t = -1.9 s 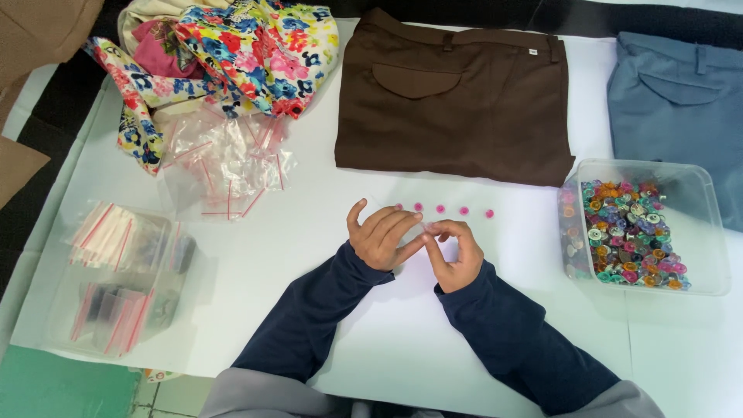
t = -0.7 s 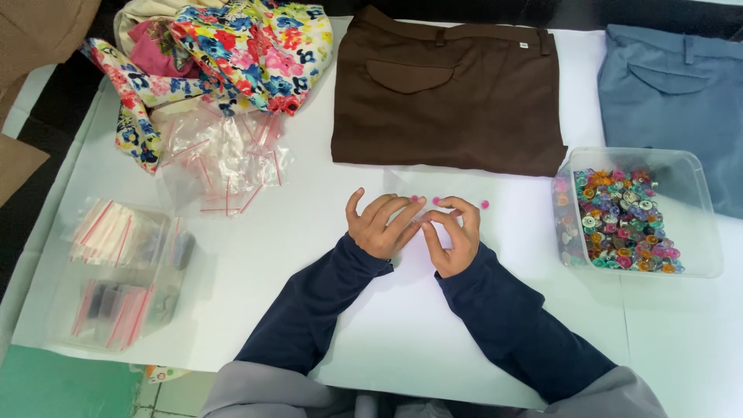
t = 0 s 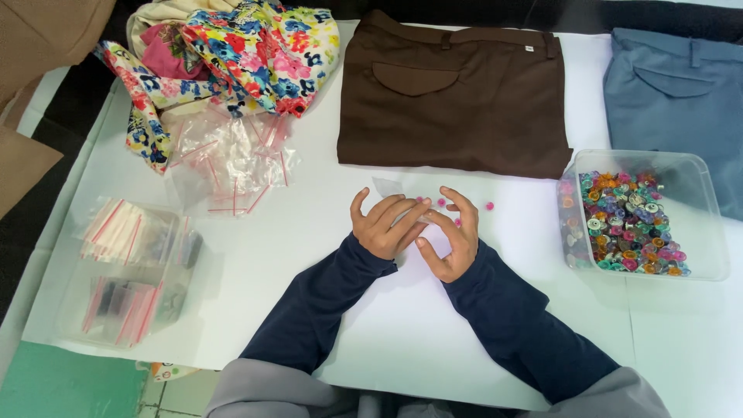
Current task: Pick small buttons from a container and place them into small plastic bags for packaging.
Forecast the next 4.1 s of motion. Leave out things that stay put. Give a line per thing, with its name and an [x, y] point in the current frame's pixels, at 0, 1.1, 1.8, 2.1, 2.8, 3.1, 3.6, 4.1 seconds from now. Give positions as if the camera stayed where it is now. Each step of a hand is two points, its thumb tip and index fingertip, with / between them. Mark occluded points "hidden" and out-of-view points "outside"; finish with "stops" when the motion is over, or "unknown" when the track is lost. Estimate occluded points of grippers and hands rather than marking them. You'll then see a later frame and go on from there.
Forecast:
small clear zip bag with red strip: [402, 202] [398, 193] [366, 191] [383, 194] [394, 220] [399, 222] [391, 211] [390, 209]
small pink button: [457, 222] [457, 222] [457, 222] [457, 222] [457, 222] [457, 222] [417, 209] [413, 209]
left hand: [426, 218]/[428, 201] [411, 206]/[410, 191] [380, 189]/[370, 161] [401, 202]/[392, 179] [415, 228]/[389, 191] [412, 240]/[383, 194] [389, 213]/[359, 180] [418, 232]/[370, 181]
right hand: [419, 236]/[423, 215] [416, 236]/[414, 218] [387, 247]/[390, 217] [426, 237]/[428, 211] [427, 243]/[433, 210] [425, 229]/[435, 200] [423, 223]/[427, 225] [421, 227]/[422, 228]

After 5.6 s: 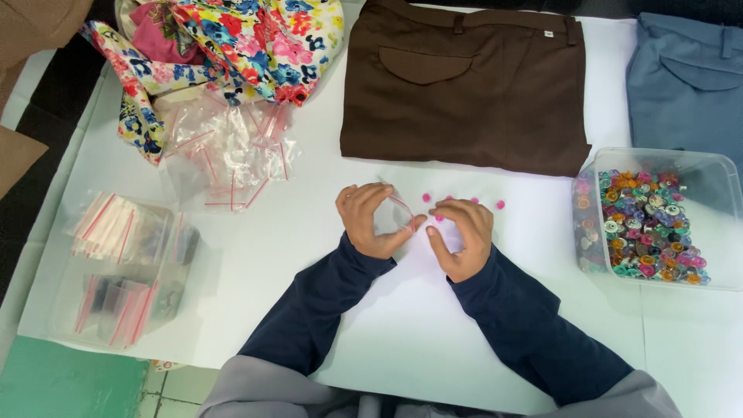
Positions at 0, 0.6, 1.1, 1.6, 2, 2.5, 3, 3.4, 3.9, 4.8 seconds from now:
small clear zip bag with red strip: [394, 212] [397, 201] [400, 205] [393, 208] [415, 220] [404, 214] [382, 200] [414, 213] [399, 205] [424, 233]
small pink button: [426, 197] [426, 197] [425, 206] [424, 214] [446, 225] [465, 222] [465, 222] [465, 222] [465, 222] hidden
small pink button: [448, 199] [448, 199] [448, 199] [448, 199] [448, 199] [448, 199] [448, 199] [454, 217] hidden hidden
left hand: [424, 216]/[393, 187] [415, 202]/[401, 177] [425, 217]/[407, 186] [422, 207]/[394, 183] [437, 232]/[428, 197] [434, 225]/[410, 189] [408, 205]/[375, 165] [434, 225]/[424, 187] [425, 217]/[398, 175] [447, 249]/[440, 210]
right hand: [427, 223]/[429, 213] [416, 227]/[418, 206] [424, 243]/[423, 207] [433, 220]/[425, 218] [442, 228]/[458, 222] [444, 222]/[451, 202] [437, 217]/[432, 201] [453, 219]/[458, 213] [448, 221]/[442, 212] [444, 239]/[465, 226]

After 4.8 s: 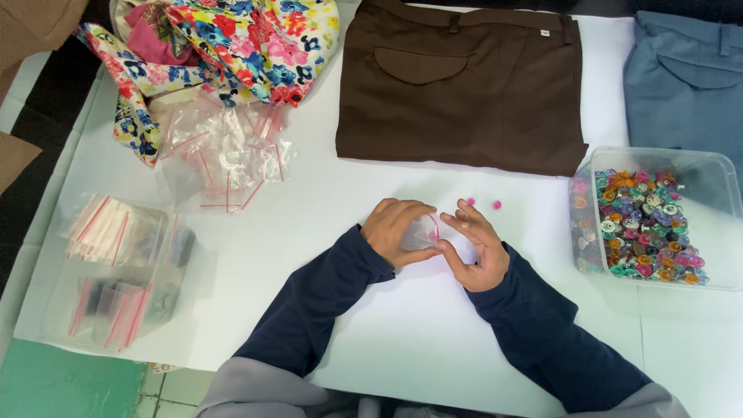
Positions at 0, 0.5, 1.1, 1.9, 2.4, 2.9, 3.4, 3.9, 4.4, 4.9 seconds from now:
small clear zip bag with red strip: [420, 232] [378, 198] [421, 232] [400, 211] [432, 237] [429, 232] [434, 212] [448, 201] stops
small pink button: [470, 202] [460, 215] [447, 232] hidden hidden hidden hidden hidden hidden hidden
small pink button: [497, 204] [497, 204] [497, 204] [468, 225] [451, 237] hidden hidden hidden hidden hidden
left hand: [443, 249]/[436, 209] [407, 200]/[372, 170] [438, 246]/[434, 207] [425, 224]/[400, 186] [449, 255]/[443, 215] [450, 255]/[435, 205] [426, 212]/[427, 205] [431, 217]/[431, 206] [437, 236]/[433, 207] [436, 233]/[435, 215]
right hand: [440, 238]/[460, 225] [459, 219]/[456, 188] [445, 234]/[450, 230] [459, 220]/[438, 208] [456, 240]/[456, 218] [442, 233]/[442, 228] [440, 232]/[444, 227] [447, 221]/[446, 213] [448, 219]/[445, 224] [448, 221]/[446, 225]

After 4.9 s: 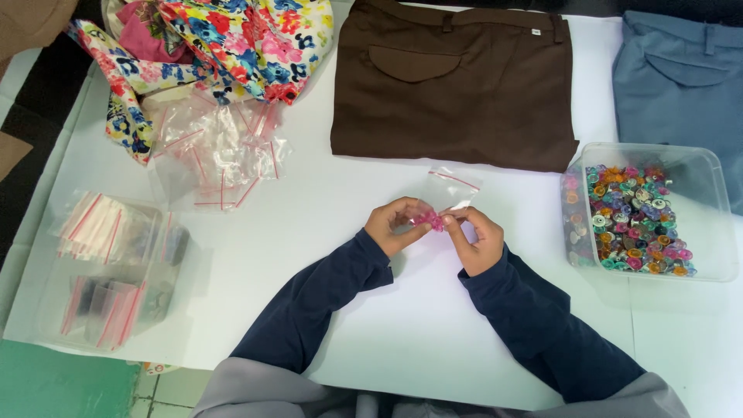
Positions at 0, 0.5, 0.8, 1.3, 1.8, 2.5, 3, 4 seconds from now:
left hand: [432, 228]/[431, 210] [428, 228]/[426, 207] [430, 228]/[426, 208] [428, 221]/[423, 203] [424, 214]/[423, 208] [432, 226]/[428, 213] [430, 225]/[427, 215] [427, 222]/[425, 209]

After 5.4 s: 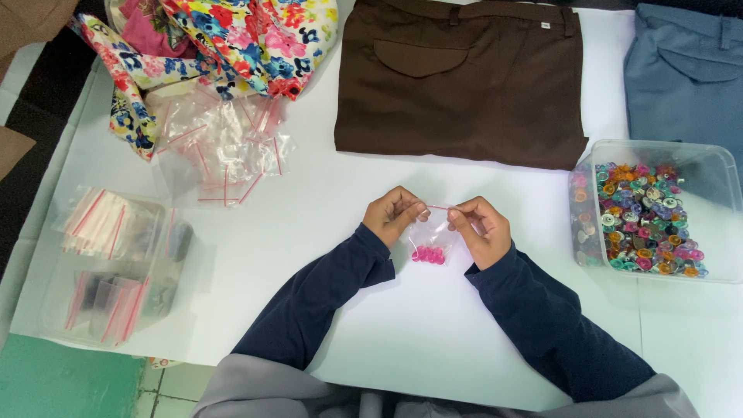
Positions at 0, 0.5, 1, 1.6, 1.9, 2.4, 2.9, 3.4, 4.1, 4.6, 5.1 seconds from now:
small clear zip bag with red strip: [432, 233] [432, 241] [429, 246] [429, 242] [431, 235] [434, 234] [432, 232] [428, 210] [434, 203] [399, 233] [196, 306]
left hand: [424, 208]/[422, 208] [431, 217]/[428, 213] [435, 221]/[433, 217] [431, 217]/[429, 218] [424, 207]/[425, 215] [424, 207]/[421, 216] [421, 203]/[419, 213] [412, 194]/[412, 196] [426, 221]/[417, 198] [399, 247]/[396, 233] [196, 323]/[187, 316]
right hand: [451, 213]/[451, 214] [445, 218]/[446, 217] [438, 223]/[439, 219] [447, 216]/[445, 222] [456, 210]/[451, 215] [459, 209]/[455, 215] [456, 210]/[452, 213] [440, 221]/[441, 204] [435, 219]/[436, 209] [403, 241]/[402, 235] [216, 305]/[213, 298]

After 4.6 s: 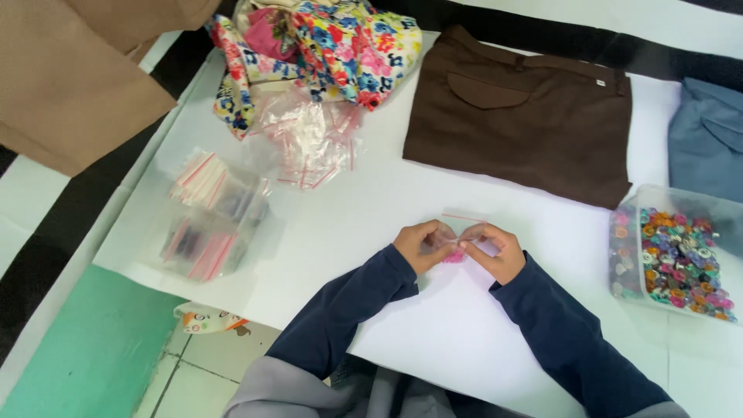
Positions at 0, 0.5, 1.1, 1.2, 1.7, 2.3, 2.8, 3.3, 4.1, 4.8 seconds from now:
small clear zip bag with red strip: [457, 237] [292, 258] [135, 210] [136, 217] [170, 250] [139, 234] [142, 234] [144, 235] [150, 237] [161, 228]
left hand: [457, 249]/[455, 236] [289, 273]/[283, 265] [175, 272]/[185, 261] [199, 264]/[195, 254] [158, 266]/[136, 262] [146, 257]/[141, 255] [152, 258]/[147, 255] [155, 259]/[148, 255] [163, 258]/[150, 249] [165, 250]/[161, 245]
right hand: [460, 245]/[460, 239] [308, 260]/[307, 254] [135, 181]/[131, 186] [139, 196]/[130, 197] [178, 234]/[171, 235] [227, 253]/[194, 237] [228, 279]/[176, 262] [234, 255]/[208, 260] [220, 243]/[203, 244] [207, 235]/[181, 243]

